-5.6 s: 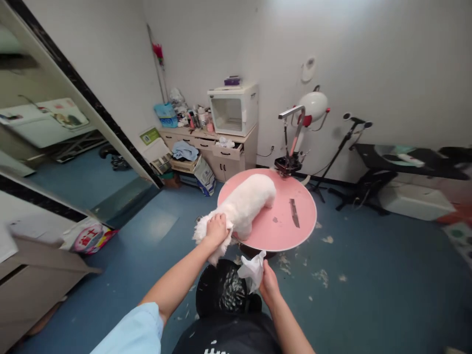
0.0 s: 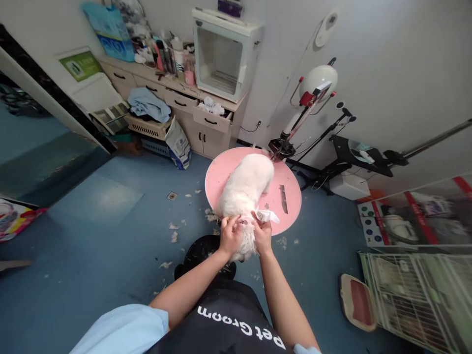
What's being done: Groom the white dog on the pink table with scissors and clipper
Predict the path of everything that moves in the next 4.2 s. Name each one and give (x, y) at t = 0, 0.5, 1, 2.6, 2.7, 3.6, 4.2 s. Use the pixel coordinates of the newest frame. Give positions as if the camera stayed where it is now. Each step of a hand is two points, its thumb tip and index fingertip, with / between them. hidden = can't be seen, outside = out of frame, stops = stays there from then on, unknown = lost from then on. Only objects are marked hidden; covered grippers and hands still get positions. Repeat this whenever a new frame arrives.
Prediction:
white wipe: (267, 216) (280, 225) hidden (252, 232) (253, 235) (258, 233) (290, 250)
white dog: (244, 195) (245, 198) (245, 196) (244, 201) (244, 203) (243, 203) (245, 206)
left hand: (241, 224)/(239, 216) (250, 233)/(249, 222) (250, 233)/(247, 233) (252, 246)/(256, 239) (252, 246)/(256, 241) (257, 240)/(255, 242) (262, 243)/(259, 239)
right hand: (252, 220)/(257, 214) (263, 228)/(263, 223) unknown

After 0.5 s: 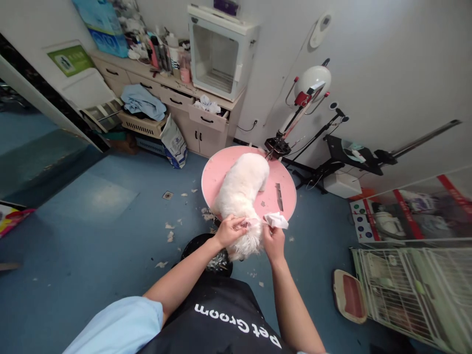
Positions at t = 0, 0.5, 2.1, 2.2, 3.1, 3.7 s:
white wipe: (276, 220) hidden (249, 228) (249, 231) (254, 229) (285, 244)
left hand: (246, 228)/(246, 218) (246, 229)/(244, 229) (249, 242)/(253, 234) (248, 241)/(252, 237) (253, 236)/(251, 238) (258, 238)/(256, 235)

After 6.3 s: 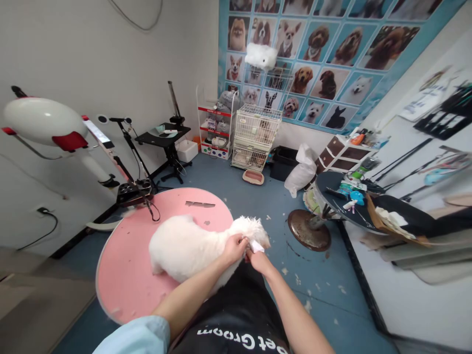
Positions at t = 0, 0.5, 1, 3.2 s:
white wipe: (256, 246) (248, 246) (229, 276) hidden
white dog: (199, 248) (198, 248) hidden (185, 244)
right hand: (243, 249)/(242, 247) (241, 253)/(239, 248) (226, 273)/(228, 286) unknown

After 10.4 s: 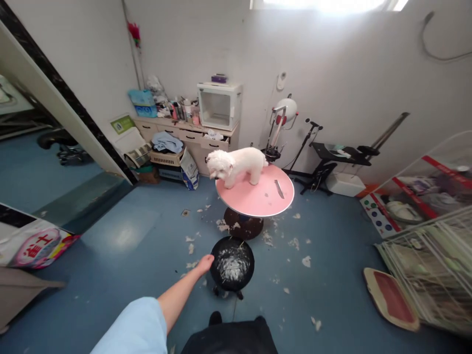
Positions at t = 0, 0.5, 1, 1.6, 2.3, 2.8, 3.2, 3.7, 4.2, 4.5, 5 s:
white electric clipper: hidden hidden (270, 199) (229, 175) (223, 157) (216, 155) (216, 154) (217, 153) (211, 152) (208, 155) (200, 154)
left hand: (217, 256)/(215, 262) (219, 159)/(220, 159) (218, 163)/(221, 158) (216, 154)/(216, 156) (215, 148)/(213, 150) stops

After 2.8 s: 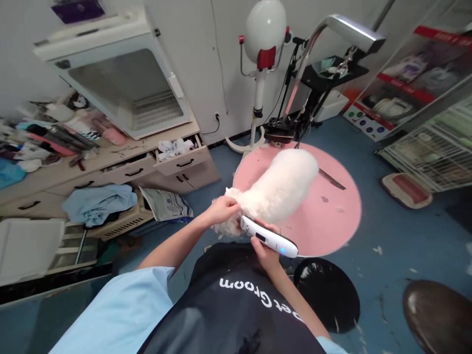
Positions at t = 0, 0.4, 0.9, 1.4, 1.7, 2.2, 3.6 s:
white electric clipper: (268, 238) (264, 233) (268, 232) (257, 239) (260, 258) (232, 257) (227, 251)
right hand: (253, 237)/(265, 227) (248, 234)/(260, 224) (253, 233)/(261, 223) (250, 242)/(255, 229) (243, 251)/(254, 238) (226, 246)/(234, 240) (226, 240)/(228, 232)

